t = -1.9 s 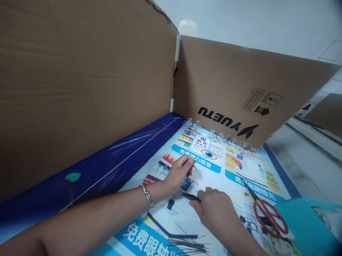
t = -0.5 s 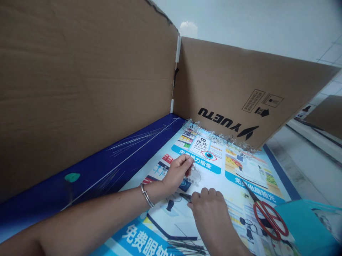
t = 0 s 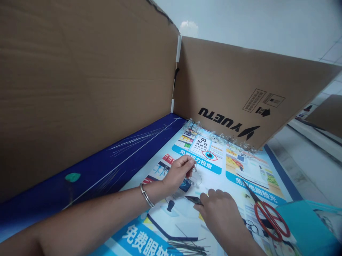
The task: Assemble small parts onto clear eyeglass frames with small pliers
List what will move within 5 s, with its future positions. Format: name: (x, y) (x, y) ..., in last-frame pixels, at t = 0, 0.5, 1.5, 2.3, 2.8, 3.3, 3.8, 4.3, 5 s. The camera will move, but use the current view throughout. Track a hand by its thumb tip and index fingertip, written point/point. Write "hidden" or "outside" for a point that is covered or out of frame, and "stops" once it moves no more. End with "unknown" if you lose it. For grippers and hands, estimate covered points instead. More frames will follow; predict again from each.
small black and yellow pliers: (197, 201) (215, 199) (223, 193) (222, 194) (215, 199) (212, 198) (214, 198) (222, 189) (222, 185)
wire frame with clear beads: (194, 180) (198, 184) (200, 190) (202, 192) (201, 193) (201, 193) (199, 194) (197, 195) (195, 197)
left hand: (194, 160)/(195, 167) (197, 164)/(198, 171) (204, 173)/(202, 179) (204, 174)/(204, 180) (204, 173)/(203, 179) (203, 172)/(203, 179) (204, 173)/(204, 179) (205, 175)/(205, 181) (207, 177)/(207, 184)
right hand: (199, 205)/(205, 206) (215, 202)/(222, 207) (224, 196)/(233, 207) (221, 198)/(227, 202) (217, 202)/(223, 203) (214, 203)/(220, 202) (216, 203)/(223, 202) (222, 193)/(230, 196) (222, 189)/(229, 190)

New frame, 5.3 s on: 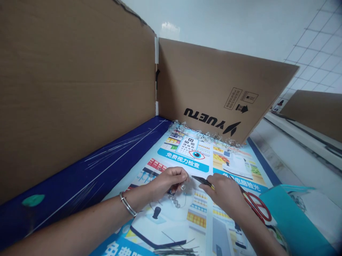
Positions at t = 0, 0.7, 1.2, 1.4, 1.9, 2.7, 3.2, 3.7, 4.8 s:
small black and yellow pliers: (205, 182) (198, 182) (202, 179) (202, 178) (201, 180) (198, 181) (203, 177) (203, 177) (197, 183)
wire frame with clear beads: (177, 197) (180, 195) (181, 194) (179, 199) (178, 201) (180, 204) (177, 215) (178, 212) (179, 198)
left hand: (187, 175)/(187, 182) (187, 175)/(187, 180) (186, 172)/(185, 177) (189, 178)/(187, 183) (189, 179)/(191, 185) (192, 181)/(193, 189) (196, 195)/(195, 202) (192, 188)/(189, 195) (185, 173)/(184, 180)
right hand: (204, 184)/(211, 187) (196, 184)/(203, 193) (199, 181)/(203, 190) (199, 180)/(203, 190) (199, 181)/(202, 188) (199, 183)/(203, 187) (202, 179)/(205, 185) (201, 179)/(204, 185) (195, 187)/(200, 189)

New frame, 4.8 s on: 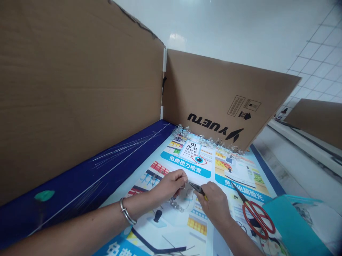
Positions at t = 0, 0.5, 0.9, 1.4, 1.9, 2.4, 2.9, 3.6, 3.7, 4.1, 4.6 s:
wire frame with clear beads: (181, 202) (181, 200) (183, 197) (185, 196) (186, 200) (185, 201) (183, 202) (183, 199) (182, 199) (183, 199) (184, 202)
left hand: (188, 178)/(186, 184) (187, 176)/(185, 183) (189, 177)/(188, 178) (191, 182)/(190, 185) (190, 184)/(189, 186) (190, 183)/(189, 186) (189, 182)/(188, 187) (187, 178)/(185, 183) (187, 178)/(186, 183) (187, 178)/(186, 183) (189, 182)/(188, 187)

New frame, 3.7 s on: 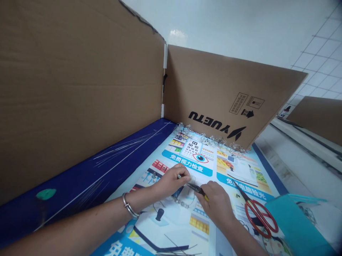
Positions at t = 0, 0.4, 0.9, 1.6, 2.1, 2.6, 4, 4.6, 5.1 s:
small black and yellow pliers: (198, 189) (199, 188) (200, 191) (204, 193) (202, 192) (204, 190) (199, 196) (201, 194) (204, 195)
wire frame with clear beads: (185, 198) (185, 198) (186, 201) (186, 203) (186, 202) (185, 201) (186, 210) (189, 207) (189, 204)
left hand: (189, 177)/(189, 182) (189, 177)/(189, 182) (191, 181)/(190, 186) (192, 183)/(191, 187) (191, 182)/(191, 187) (191, 181)/(190, 186) (193, 189)/(192, 194) (193, 188)/(192, 190) (191, 183)/(191, 187)
right hand: (198, 193)/(202, 194) (201, 192)/(205, 194) (199, 195)/(205, 197) (204, 197)/(208, 198) (202, 196)/(208, 198) (205, 194)/(211, 197) (200, 199)/(205, 199) (205, 198)/(207, 198) (206, 198)/(211, 199)

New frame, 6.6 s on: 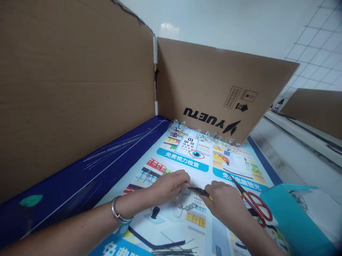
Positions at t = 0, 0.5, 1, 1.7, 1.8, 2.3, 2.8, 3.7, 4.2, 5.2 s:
small black and yellow pliers: (201, 192) (203, 191) (203, 190) (203, 188) (202, 188) (199, 193) (200, 191) (199, 192) (196, 196) (204, 185)
wire frame with clear beads: (185, 203) (185, 200) (185, 198) (188, 199) (187, 198) (185, 195) (183, 198) (185, 202) (186, 189) (184, 187)
left hand: (186, 182)/(187, 188) (186, 180)/(186, 184) (184, 178)/(184, 183) (186, 180)/(187, 185) (186, 180)/(187, 184) (186, 177)/(186, 182) (185, 179)/(186, 184) (187, 180)/(187, 185) (188, 176)/(187, 181) (186, 171)/(185, 176)
right hand: (204, 194)/(209, 195) (205, 195)/(212, 197) (205, 194)/(212, 196) (206, 192)/(210, 192) (206, 192)/(210, 192) (202, 197)/(209, 200) (201, 196)/(208, 197) (202, 197)/(207, 197) (198, 199)/(203, 199) (201, 186)/(201, 190)

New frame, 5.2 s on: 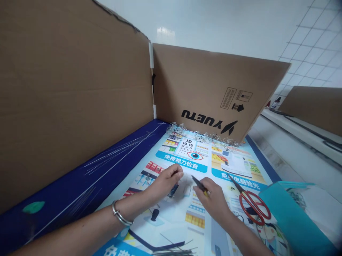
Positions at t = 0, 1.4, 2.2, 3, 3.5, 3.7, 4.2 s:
small black and yellow pliers: (201, 186) (211, 178) (205, 183) stops
wire frame with clear beads: (182, 188) (197, 189) (200, 190) (202, 191) (197, 189) stops
left hand: (183, 173)/(182, 177) (199, 170)/(198, 174) (202, 174)/(201, 179) (203, 174)/(200, 182) (200, 173)/(198, 178) (201, 176)/(198, 181) (200, 176)/(199, 182)
right hand: (198, 186)/(199, 191) (207, 183)/(205, 184) (210, 187)/(208, 186) (210, 187)/(210, 187) (207, 187)/(206, 188) stops

